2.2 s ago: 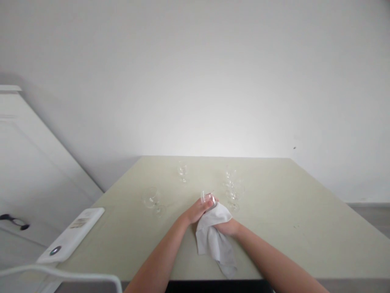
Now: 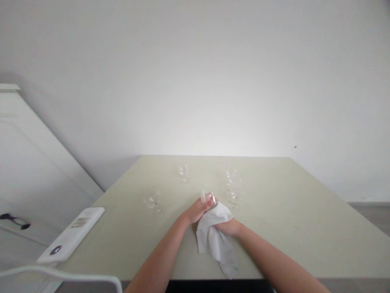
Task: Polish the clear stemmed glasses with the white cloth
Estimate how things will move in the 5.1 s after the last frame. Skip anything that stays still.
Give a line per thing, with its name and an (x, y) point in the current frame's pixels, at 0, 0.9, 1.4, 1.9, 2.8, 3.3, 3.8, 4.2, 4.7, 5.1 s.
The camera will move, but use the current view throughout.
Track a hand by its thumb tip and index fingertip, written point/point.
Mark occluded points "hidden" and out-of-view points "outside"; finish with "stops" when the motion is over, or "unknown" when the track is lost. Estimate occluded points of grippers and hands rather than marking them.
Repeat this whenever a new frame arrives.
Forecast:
white cloth: (214, 232) (215, 232) (214, 232) (214, 232) (214, 233) (215, 233) (215, 232) (215, 232) (222, 238) (223, 237)

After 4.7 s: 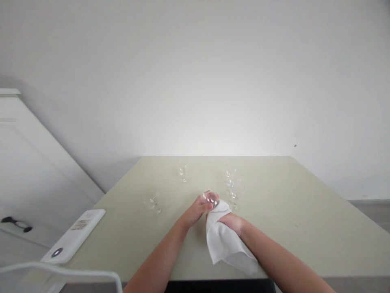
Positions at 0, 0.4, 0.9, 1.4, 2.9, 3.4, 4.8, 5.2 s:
clear stemmed glass: (210, 200) (209, 202) (211, 200) (207, 195) (199, 209) (199, 205) stops
white cloth: (222, 238) (223, 237) (216, 229) (217, 220) (215, 219) (211, 210) (211, 216) (211, 217)
left hand: (214, 205)/(217, 201) (212, 203)/(215, 197) (216, 208)/(217, 198) (215, 201)/(213, 194) (207, 209)/(204, 202) (205, 206)/(205, 199) (206, 198)/(208, 196) (204, 200)/(206, 199)
right hand: (208, 215)/(205, 217) (207, 219)/(205, 223) (208, 213)/(205, 209) (209, 209)/(206, 202) (224, 196)/(212, 198) (205, 218)/(206, 196) (211, 202)/(212, 202) (205, 210)/(208, 198)

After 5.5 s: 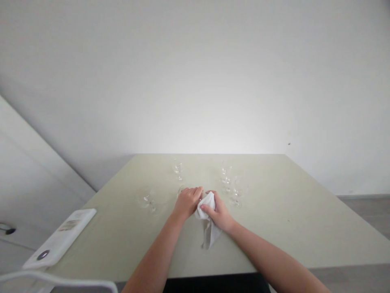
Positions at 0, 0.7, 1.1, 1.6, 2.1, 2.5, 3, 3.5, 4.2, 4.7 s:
clear stemmed glass: (197, 202) (194, 193) (199, 195) (200, 194) (201, 195) stops
white cloth: (208, 217) (204, 209) (202, 219) (202, 219) (200, 225) stops
left hand: (201, 195)/(201, 194) (206, 194)/(200, 194) (211, 199)/(208, 196) (208, 198)/(207, 190) (205, 201)/(211, 195) (204, 196)/(212, 193) (209, 198)/(210, 192) (208, 198)/(210, 193) (210, 200)/(212, 197) (210, 200)/(212, 197)
right hand: (202, 207)/(205, 195) (211, 200)/(209, 196) (203, 208)/(196, 202) (201, 208)/(199, 210) (202, 211)/(202, 218) stops

